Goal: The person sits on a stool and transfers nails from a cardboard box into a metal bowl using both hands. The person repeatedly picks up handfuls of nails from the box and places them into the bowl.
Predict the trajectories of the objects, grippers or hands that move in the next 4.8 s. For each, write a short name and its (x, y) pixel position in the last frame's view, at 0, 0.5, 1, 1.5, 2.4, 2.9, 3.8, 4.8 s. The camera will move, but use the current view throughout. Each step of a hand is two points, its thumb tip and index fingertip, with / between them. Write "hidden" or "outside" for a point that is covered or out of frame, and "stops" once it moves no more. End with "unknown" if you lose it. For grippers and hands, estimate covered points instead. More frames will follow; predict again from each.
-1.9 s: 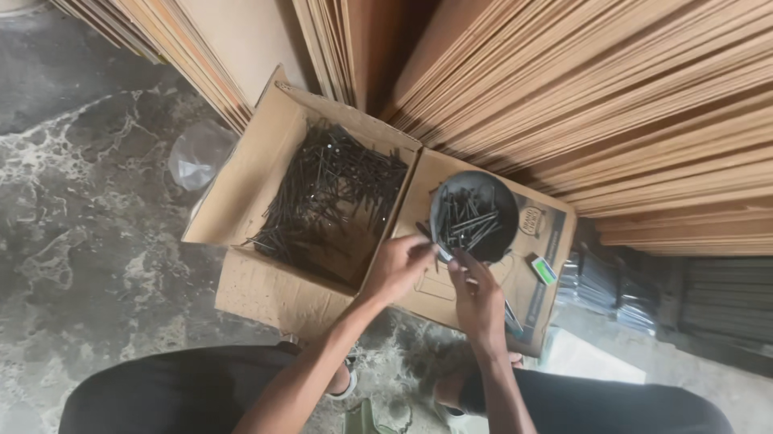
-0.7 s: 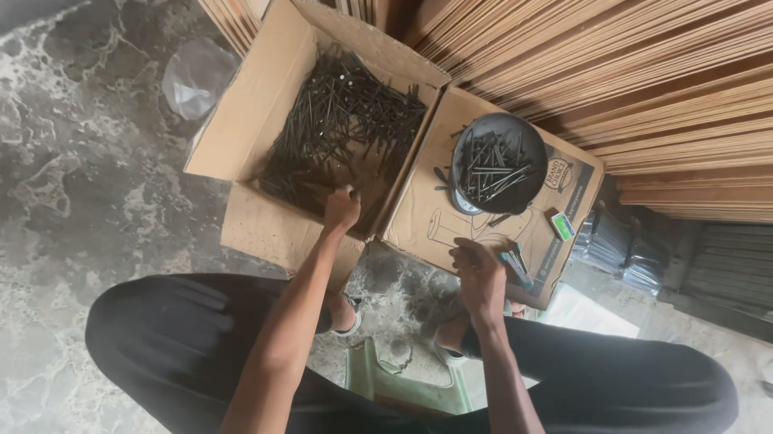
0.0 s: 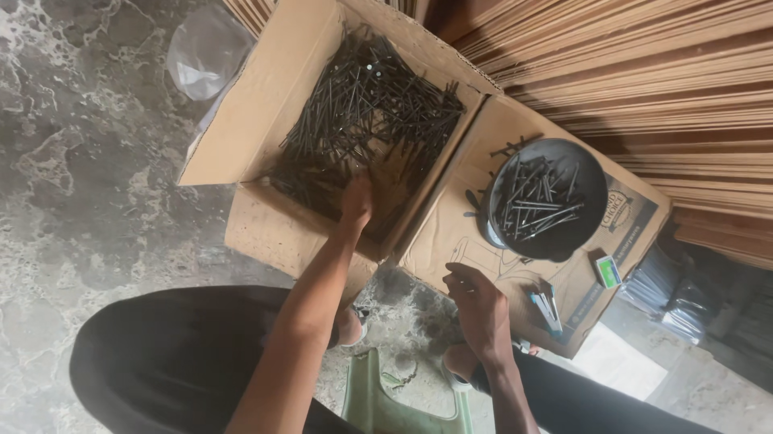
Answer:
second bunch of dark nails: hidden hidden (452, 189) (537, 259) hidden hidden hidden hidden
third bunch of dark nails: hidden hidden hidden hidden hidden hidden (522, 282) (559, 248)
left hand: (362, 191)/(364, 184) (352, 162)/(344, 160) (458, 208)/(459, 202) (541, 271)/(538, 268) (333, 176)/(316, 166) (335, 186)/(328, 186) (520, 273)/(518, 264) (346, 153)/(346, 152)
right hand: (451, 281)/(447, 269) (448, 278)/(443, 268) (483, 280)/(491, 254) (539, 280)/(537, 269) (527, 259)/(529, 244) (509, 264)/(506, 250) (526, 304)/(533, 281) (558, 264)/(553, 257)

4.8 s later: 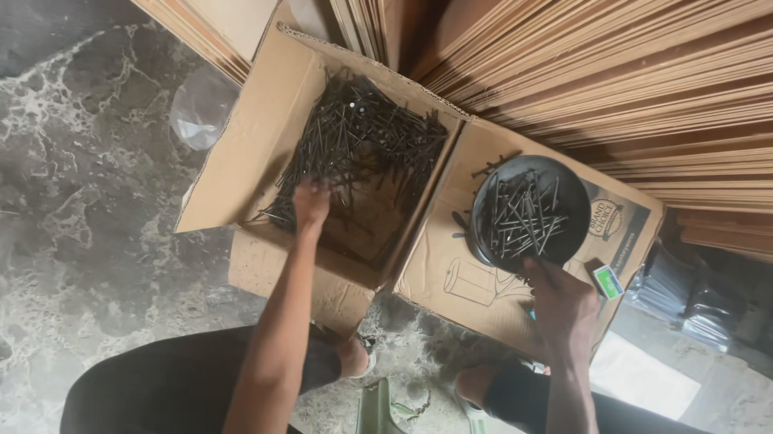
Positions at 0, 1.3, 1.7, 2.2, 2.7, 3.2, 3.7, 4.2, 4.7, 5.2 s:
fourth bunch of dark nails: hidden (348, 169) (522, 299) (505, 301) (543, 229) hidden hidden hidden hidden hidden
fifth bunch of dark nails: hidden hidden hidden hidden hidden hidden hidden (343, 197) (494, 306) (537, 304)
left hand: (328, 177)/(329, 177) (343, 171)/(343, 165) (508, 323)/(504, 314) (501, 306)/(488, 305) (337, 188)/(330, 183) (331, 168)/(332, 172) (339, 176)/(337, 186) (354, 193)/(353, 194) (498, 320)/(493, 290) (514, 328)/(523, 312)
right hand: (531, 264)/(528, 257) (493, 304)/(492, 284) (521, 326)/(512, 294) (515, 295)/(503, 286) (537, 252)/(551, 235) (516, 271)/(521, 252) (500, 265)/(498, 249) (482, 297)/(483, 277) (482, 334)/(493, 304) (529, 319)/(527, 302)

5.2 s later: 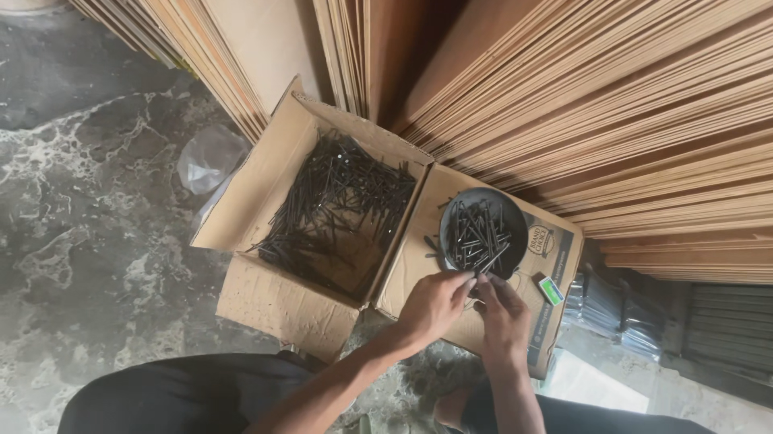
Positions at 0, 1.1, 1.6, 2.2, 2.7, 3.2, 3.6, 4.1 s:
sixth bunch of dark nails: hidden hidden hidden (356, 211) (489, 297) (502, 338) (512, 304) (497, 249)
left hand: (470, 285)/(476, 276) (342, 224)/(346, 205) (348, 222)/(347, 227) (360, 217)/(360, 217) (475, 329)/(477, 334) (481, 366)/(483, 340) (368, 245)/(366, 242) (326, 261)/(321, 251)
right hand: (481, 281)/(478, 272) (454, 258)/(461, 249) (429, 273)/(432, 259) (424, 298)/(423, 282) (491, 322)/(459, 307) (490, 346)/(490, 334) (504, 292)/(503, 290) (491, 251)/(495, 248)

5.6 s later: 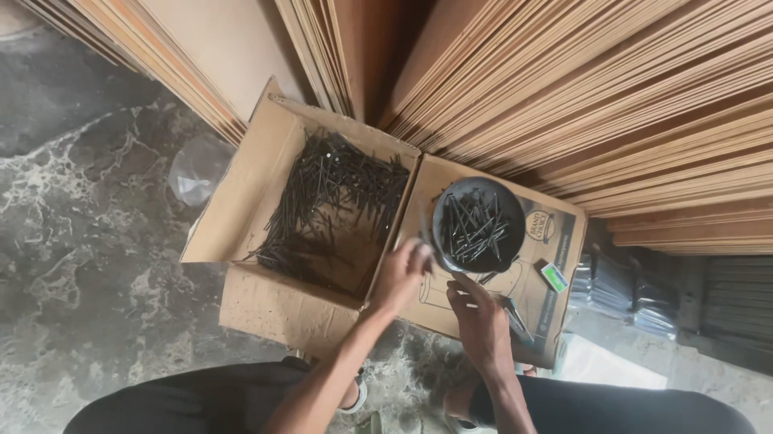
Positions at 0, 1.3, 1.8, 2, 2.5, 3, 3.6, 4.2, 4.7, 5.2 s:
seventh bunch of dark nails: (426, 247) (488, 237) hidden hidden hidden hidden hidden hidden hidden hidden
eighth bunch of dark nails: hidden hidden (328, 157) (329, 156) (311, 173) (468, 280) (482, 249) hidden hidden hidden
left hand: (427, 248)/(434, 253) (356, 180)/(343, 178) (338, 154)/(324, 162) (332, 160)/(332, 164) (318, 165)/(321, 165) (461, 280)/(466, 274) (377, 224)/(377, 217) (340, 192)/(336, 170) (340, 179)/(344, 163) (339, 194)/(342, 197)
right hand: (451, 292)/(450, 274) (483, 243)/(486, 242) (471, 247)/(475, 237) (474, 247)/(477, 239) (470, 270)/(471, 259) (470, 272)/(464, 267) (474, 251)/(478, 253) (466, 238)/(472, 236) (448, 242)/(453, 237) (456, 244)/(460, 239)

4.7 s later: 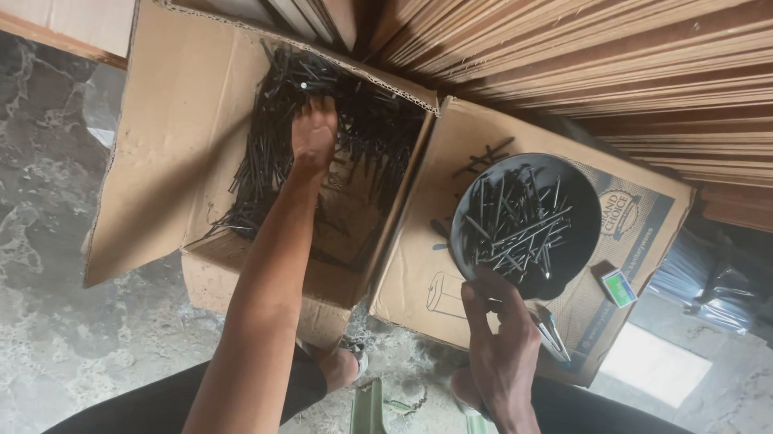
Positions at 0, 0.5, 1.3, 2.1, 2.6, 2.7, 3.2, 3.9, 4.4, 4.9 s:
ninth bunch of dark nails: hidden (314, 155) (537, 414) (513, 277) hidden hidden hidden hidden hidden hidden
tenth bunch of dark nails: hidden hidden hidden hidden hidden hidden hidden hidden (339, 204) outside
left hand: (322, 123)/(326, 99) (316, 156)/(322, 158) outside/(515, 430) (357, 194)/(357, 183) (379, 158)/(380, 158) (393, 163)/(394, 150) (391, 161)/(389, 155) (391, 155)/(394, 158) (352, 206)/(362, 208) outside
right hand: (467, 294)/(477, 273) (482, 315)/(488, 293) (533, 433)/(521, 412) (499, 309)/(532, 275) (468, 315)/(482, 286) (472, 310)/(484, 282) (482, 304)/(494, 277) (474, 303)/(481, 276) (486, 384)/(489, 349) outside

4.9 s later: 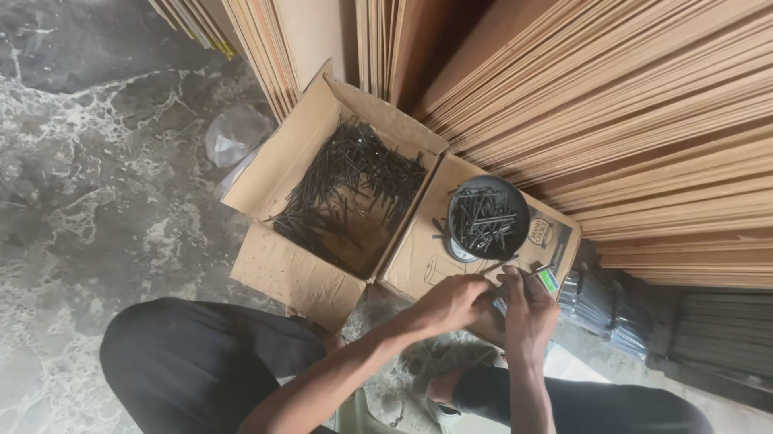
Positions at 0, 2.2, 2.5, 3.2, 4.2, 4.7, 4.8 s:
eleventh bunch of dark nails: hidden hidden (327, 211) (465, 215) hidden hidden hidden
left hand: (488, 304)/(490, 305) (329, 216)/(332, 223) (338, 225)/(331, 212) (463, 202)/(466, 206) (320, 217)/(325, 207) (323, 218)/(328, 215) (324, 218)/(328, 217)
right hand: (510, 270)/(501, 274) (490, 222)/(490, 217) (486, 222)/(488, 217) (462, 235)/(468, 227) (489, 228)/(492, 226) stops

